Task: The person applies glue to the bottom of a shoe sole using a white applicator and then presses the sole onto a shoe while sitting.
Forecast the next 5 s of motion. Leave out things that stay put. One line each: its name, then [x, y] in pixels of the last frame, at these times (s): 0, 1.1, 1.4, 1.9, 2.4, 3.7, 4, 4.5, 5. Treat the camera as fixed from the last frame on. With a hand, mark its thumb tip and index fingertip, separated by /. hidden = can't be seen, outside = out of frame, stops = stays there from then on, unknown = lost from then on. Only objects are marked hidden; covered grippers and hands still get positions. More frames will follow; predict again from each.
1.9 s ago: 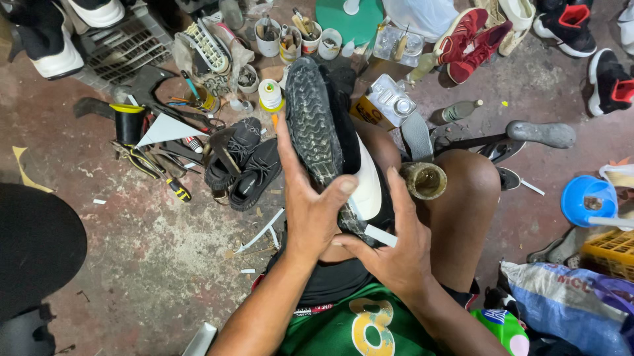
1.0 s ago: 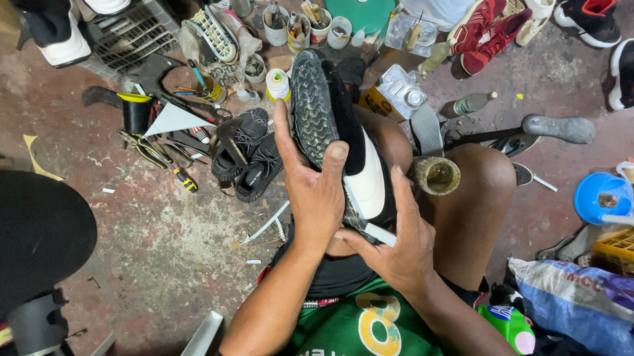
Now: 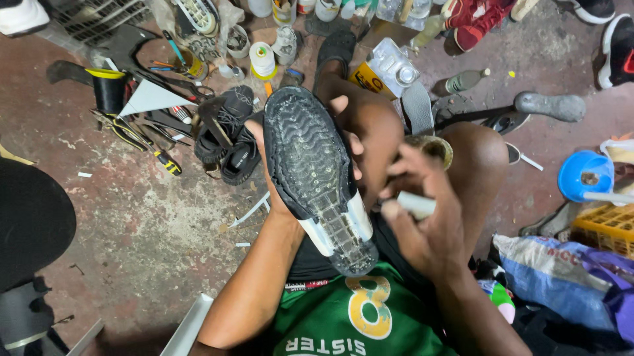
black and white sneaker: [317, 180] [316, 175] [314, 177] [319, 173] [322, 173] [339, 195] [309, 190] [309, 183] [313, 168]
white applicator strip: [416, 205] [398, 181] [388, 175] [392, 168] [412, 141] [399, 113] [403, 160] [379, 200] [372, 185]
left hand: [241, 121]/[343, 100] [247, 119]/[340, 99] [248, 122]/[341, 102] [253, 118]/[348, 99] [252, 115]/[350, 101] [272, 130]/[342, 130] [240, 122]/[350, 104] [256, 111]/[344, 98] [251, 111]/[335, 91]
right hand: [384, 200]/[404, 148] [351, 188]/[383, 143] [334, 207]/[371, 140] [337, 195]/[372, 128] [352, 158]/[394, 106] [337, 145]/[391, 64] [375, 154]/[366, 121] [362, 178]/[347, 142] [330, 192]/[356, 128]

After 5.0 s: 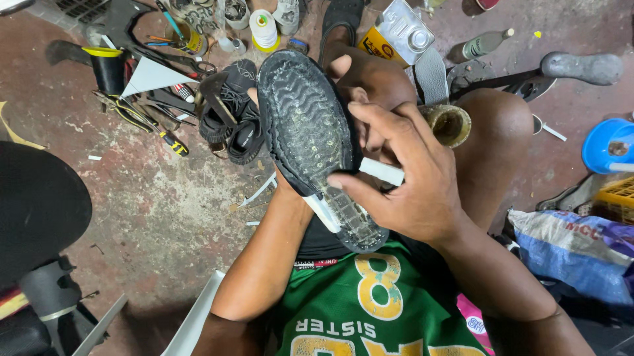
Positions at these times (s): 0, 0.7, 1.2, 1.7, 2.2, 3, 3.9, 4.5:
black and white sneaker: [317, 153] [287, 123] [276, 136] [287, 168] [350, 207] [347, 211] [343, 153] [325, 138]
white applicator strip: [381, 172] [388, 212] [390, 231] [397, 258] [487, 220] [472, 182] [370, 242] [502, 256]
left hand: [250, 93]/[341, 66] [220, 87]/[261, 32] [238, 94]/[267, 46] [248, 112]/[273, 73] [300, 175]/[371, 125] [375, 171]/[409, 140] [319, 93]/[333, 55] [250, 77]/[307, 50]
right hand: [336, 179]/[362, 109] [334, 230]/[397, 130] [348, 236]/[360, 170] [350, 252]/[392, 178] [443, 251]/[440, 166] [448, 202]/[412, 132] [390, 222]/[327, 199] [429, 229]/[417, 196]

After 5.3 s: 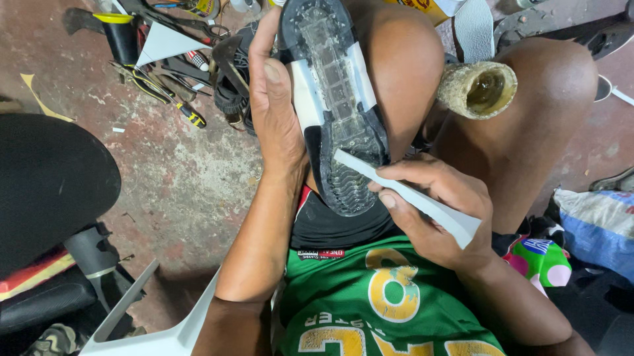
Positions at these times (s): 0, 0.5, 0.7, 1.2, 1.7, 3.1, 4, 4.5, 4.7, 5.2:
white applicator strip: [408, 196] [401, 197] [400, 195] [399, 188] [401, 183] [386, 196] [609, 125] [525, 92] [531, 86] [518, 85]
left hand: [273, 70]/[275, 24] [261, 65]/[275, 19] [259, 66]/[275, 19] [257, 68]/[276, 18] [265, 64]/[280, 20] [323, 139]/[258, 25] [314, 137]/[260, 28] [309, 140]/[254, 19] [312, 139]/[258, 16] [316, 136]/[260, 15]
right hand: [382, 193]/[388, 172] [377, 197]/[380, 177] [375, 195]/[378, 174] [378, 190]/[378, 169] [384, 183]/[378, 162] [366, 191]/[360, 162] [598, 129]/[619, 113] [522, 106]/[534, 72] [521, 97]/[527, 74] [518, 96]/[533, 64]

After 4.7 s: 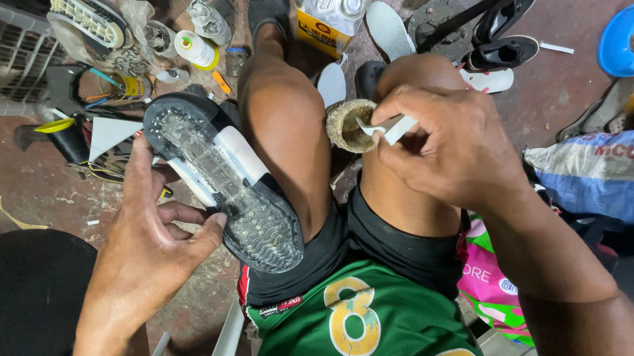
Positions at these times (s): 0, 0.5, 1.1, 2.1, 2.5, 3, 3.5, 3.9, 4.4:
white applicator strip: [388, 130] [378, 132] [407, 110] [308, 216] [289, 227] [286, 216] [288, 212] [288, 207] [293, 201]
left hand: [220, 222]/[131, 134] [223, 220]/[132, 133] [220, 222]/[130, 138] [222, 219]/[132, 135] [221, 220]/[130, 133] [223, 217]/[131, 136] [221, 217]/[131, 134] [222, 213]/[133, 136] [196, 195]/[136, 131]
right hand: [385, 141]/[381, 121] [383, 139]/[381, 113] [415, 116]/[411, 104] [330, 218]/[326, 202] [304, 235]/[298, 218] [304, 224]/[292, 206] [303, 218]/[292, 199] [305, 214]/[293, 194] [311, 207]/[297, 187]

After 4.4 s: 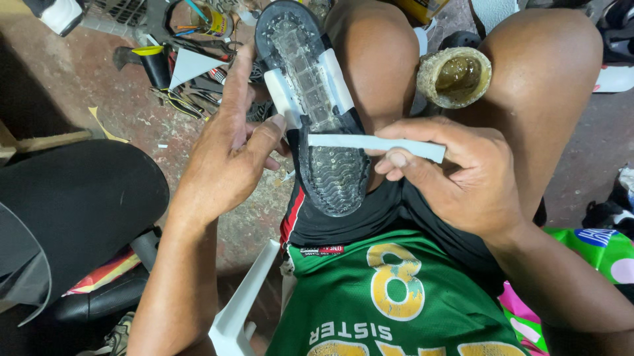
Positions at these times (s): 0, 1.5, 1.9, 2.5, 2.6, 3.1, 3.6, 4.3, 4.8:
black and white sneaker: [313, 107] [313, 106] [315, 107] [317, 112] [317, 112] [305, 102] [299, 99] [317, 127] [322, 134]
white applicator strip: [376, 144] [373, 156] [380, 179] [509, 97] [530, 96] [516, 84] [438, 64] [430, 64] [442, 57]
left hand: [278, 120]/[236, 41] [279, 130]/[237, 43] [279, 133]/[246, 42] [238, 83]/[278, 64] [237, 66]/[290, 64] [230, 55]/[291, 37] [211, 78]/[271, 39] [230, 133]/[275, 91] [230, 149]/[260, 109]
right hand: [395, 154]/[385, 130] [387, 170]/[376, 145] [402, 186]/[388, 170] [557, 123]/[534, 111] [562, 125]/[547, 118] [547, 124]/[535, 96] [408, 157]/[453, 86] [394, 152]/[432, 76] [417, 126]/[444, 66]

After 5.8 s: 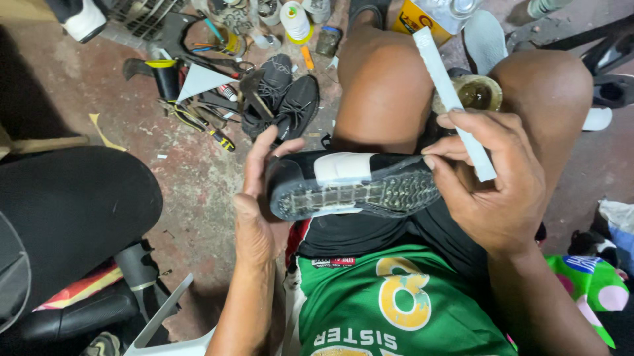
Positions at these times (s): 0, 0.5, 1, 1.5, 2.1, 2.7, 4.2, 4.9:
black and white sneaker: [352, 185] [365, 195] [365, 189] [377, 182] [380, 185] [379, 200] [388, 189] [386, 196]
white applicator strip: [454, 104] [503, 79] [471, 118] [471, 114] [563, 101] [570, 122] [505, 86] [520, 80]
left hand: [234, 203]/[272, 129] [260, 168]/[297, 148] [272, 156]/[292, 142] [406, 154]/[407, 134] [409, 143]/[407, 136] [411, 167]/[408, 158] [405, 179]/[409, 120] [399, 189]/[390, 156]
right hand: [433, 155]/[455, 114] [474, 158]/[505, 103] [440, 196]/[474, 129] [439, 196]/[474, 126] [543, 155]/[568, 107] [550, 128]/[562, 105] [491, 100]/[496, 80] [509, 93]/[511, 78]

